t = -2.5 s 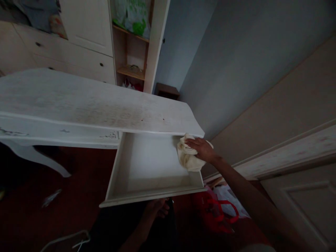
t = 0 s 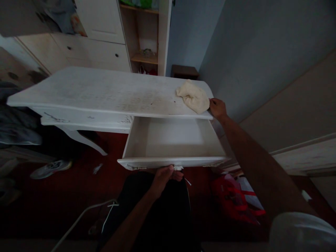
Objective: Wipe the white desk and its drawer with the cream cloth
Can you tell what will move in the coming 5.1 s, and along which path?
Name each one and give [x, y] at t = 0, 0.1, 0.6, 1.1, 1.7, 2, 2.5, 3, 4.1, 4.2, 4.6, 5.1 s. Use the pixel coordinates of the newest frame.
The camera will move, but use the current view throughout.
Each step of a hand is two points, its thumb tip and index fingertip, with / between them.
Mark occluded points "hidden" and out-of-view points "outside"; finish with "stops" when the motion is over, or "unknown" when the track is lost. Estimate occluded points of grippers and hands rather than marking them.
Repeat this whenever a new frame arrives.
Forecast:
cream cloth: [194, 97] [194, 97] [194, 97] [194, 97] [194, 97] [194, 97] [194, 97] [176, 99] [197, 131] [192, 130] [173, 128] [132, 131]
white desk drawer: [173, 142] [172, 141] [172, 132] [171, 125] stops
left hand: [173, 166]/[180, 174] [172, 161]/[179, 169] [170, 144]/[176, 152] [168, 126]/[172, 133] [168, 122]/[171, 128] [152, 116]/[154, 117] [119, 86]/[118, 89] [114, 86]/[114, 86] stops
right hand: [209, 99]/[206, 105] [209, 99]/[206, 105] [208, 100]/[205, 105] [208, 101]/[204, 104] [208, 99]/[205, 103] [211, 96]/[208, 100] [203, 96]/[205, 94] [177, 100]/[178, 95] [202, 131]/[207, 126] unknown

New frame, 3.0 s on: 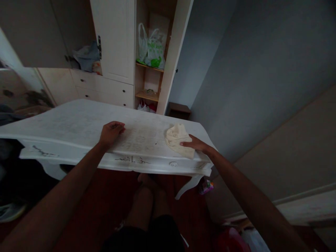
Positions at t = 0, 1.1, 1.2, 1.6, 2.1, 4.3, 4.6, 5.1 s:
cream cloth: [180, 141] [200, 175] [195, 174] [177, 171] [132, 173] hidden [130, 171] [138, 183]
right hand: [181, 143]/[181, 137] [206, 177]/[210, 171] unknown

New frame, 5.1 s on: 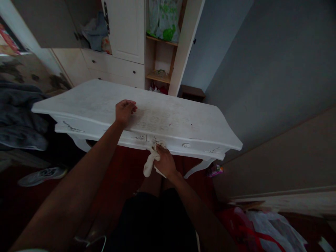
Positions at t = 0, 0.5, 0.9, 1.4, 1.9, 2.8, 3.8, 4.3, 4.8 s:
cream cloth: [152, 160] [187, 163] [205, 162] [197, 156] [174, 155] [196, 116] stops
right hand: [156, 160]/[154, 146] [194, 166]/[192, 152] [213, 166]/[215, 155] [207, 158]/[211, 148] [177, 155]/[176, 143] [203, 113]/[202, 106] [227, 121]/[226, 129] [233, 119]/[227, 126] [229, 122]/[227, 122]

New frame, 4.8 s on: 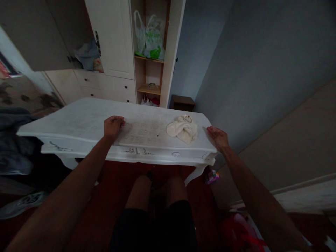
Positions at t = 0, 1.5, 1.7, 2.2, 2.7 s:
right hand: [213, 128]/[212, 129] [211, 153]/[208, 154] [191, 163]/[185, 166] [178, 152]/[173, 154] [177, 160]/[174, 162]

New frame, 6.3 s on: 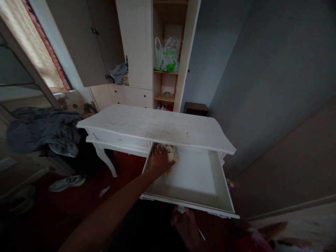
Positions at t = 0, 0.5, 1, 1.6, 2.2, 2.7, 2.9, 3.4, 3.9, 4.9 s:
cream cloth: [165, 154] [164, 156] [188, 159] [194, 165] [201, 181] [166, 180] [159, 175] [162, 160] [165, 152] [168, 154]
white desk drawer: [189, 179] [188, 177] [180, 177] [178, 175] [177, 175] [182, 176] [182, 176] [187, 180] [189, 181] [190, 181]
left hand: [174, 161]/[165, 148] [179, 153]/[171, 148] [207, 160]/[200, 153] [211, 173]/[208, 169] [211, 201]/[210, 203] [175, 193]/[182, 196] [161, 185]/[171, 186] [167, 159]/[173, 155] [172, 156]/[173, 147] [174, 162]/[171, 150]
right hand: [184, 206]/[179, 207] [185, 206]/[179, 208] [184, 207]/[179, 209] [184, 207]/[177, 209] [183, 207]/[176, 208] [184, 206]/[177, 210] [184, 207]/[177, 210] [185, 206]/[179, 209] [185, 207]/[180, 207] [187, 212]/[180, 218]

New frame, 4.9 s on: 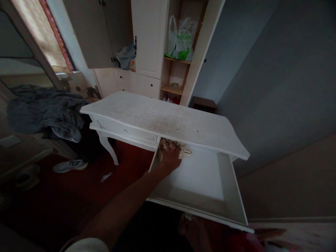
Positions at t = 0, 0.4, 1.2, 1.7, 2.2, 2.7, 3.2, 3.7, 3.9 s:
cream cloth: [174, 150] [176, 149] [209, 157] [203, 172] [169, 150] [161, 181] [194, 194] [225, 197] [226, 195]
white desk drawer: [196, 182] [194, 181] [186, 178] [191, 178] [192, 179] [194, 177] [190, 174] [185, 175] [182, 176]
left hand: [181, 159]/[178, 147] [187, 155]/[186, 147] [220, 165]/[221, 160] [204, 180]/[208, 179] [164, 149]/[168, 146] [157, 194]/[166, 193] [206, 219]/[213, 219] [241, 215]/[248, 220] [239, 203]/[243, 203]
right hand: [193, 214]/[183, 218] [192, 213]/[182, 216] [193, 211]/[182, 211] [193, 212]/[181, 212] [192, 212]/[184, 214] [191, 213]/[186, 213] [191, 210]/[185, 210] [191, 207]/[182, 208] [189, 210]/[180, 212]

